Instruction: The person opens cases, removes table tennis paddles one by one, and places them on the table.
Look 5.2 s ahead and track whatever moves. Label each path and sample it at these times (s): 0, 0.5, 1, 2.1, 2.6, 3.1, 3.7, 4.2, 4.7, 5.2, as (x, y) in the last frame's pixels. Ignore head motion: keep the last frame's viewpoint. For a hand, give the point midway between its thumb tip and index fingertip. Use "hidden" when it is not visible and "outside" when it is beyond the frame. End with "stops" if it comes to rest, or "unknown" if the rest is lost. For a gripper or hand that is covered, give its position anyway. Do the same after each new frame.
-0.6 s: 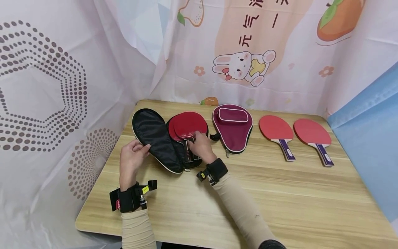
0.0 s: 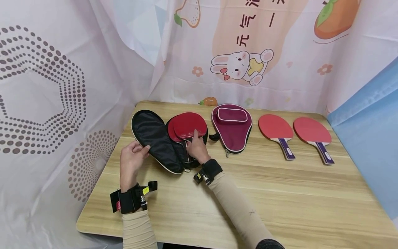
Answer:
red paddle with dark handle: (190, 130) (191, 131) (191, 133) (269, 144) (321, 173) (350, 194) (350, 198) (347, 197) stops
right hand: (195, 135) (196, 136) (198, 138) (277, 157) (330, 186) (360, 208) (361, 210) (358, 207) (359, 210) (358, 212)

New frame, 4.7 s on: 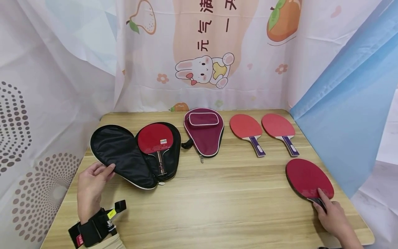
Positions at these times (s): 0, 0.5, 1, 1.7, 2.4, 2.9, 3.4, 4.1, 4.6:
right hand: (323, 196) (323, 198) (324, 199) (313, 182) (237, 150) (192, 143) (164, 151) (159, 157) (159, 157)

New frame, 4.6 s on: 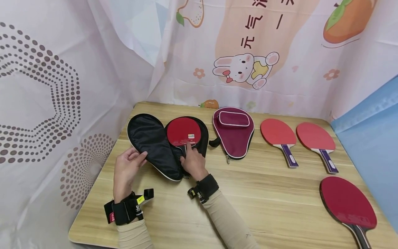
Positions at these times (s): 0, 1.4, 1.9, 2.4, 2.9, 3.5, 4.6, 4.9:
red dark-handled paddle with white sticker: (184, 136) (191, 135) (216, 138) (253, 149) (275, 163) (298, 183) (309, 197) (309, 197)
right hand: (187, 151) (199, 145) (225, 150) (260, 164) (282, 179) (304, 199) (314, 214) (314, 214)

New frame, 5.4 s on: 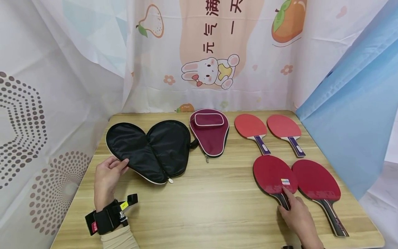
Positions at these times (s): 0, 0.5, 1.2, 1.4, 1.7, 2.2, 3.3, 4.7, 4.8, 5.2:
purple paddle case with black lining: (149, 151) (149, 150) (149, 151) (149, 150) (149, 150) (150, 150) (152, 149) (172, 145) stops
left hand: (127, 159) (127, 158) (127, 159) (127, 159) (127, 159) (128, 158) (133, 151) (167, 146) (170, 146) (182, 152)
right hand: (286, 199) (286, 199) (286, 198) (286, 197) (283, 186) (239, 150) (179, 154) (185, 151) (186, 150) (191, 147)

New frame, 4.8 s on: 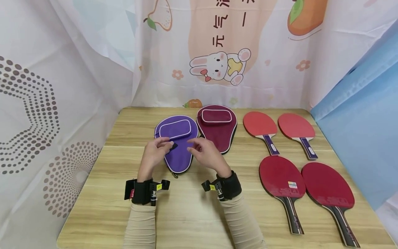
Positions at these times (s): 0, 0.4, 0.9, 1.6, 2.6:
purple paddle case with black lining: (177, 141) (177, 141) (177, 139) (177, 131) hidden
left hand: (174, 142) (187, 148) (191, 156) (188, 147) unknown
right hand: (190, 147) (195, 144) (198, 143) (200, 142) unknown

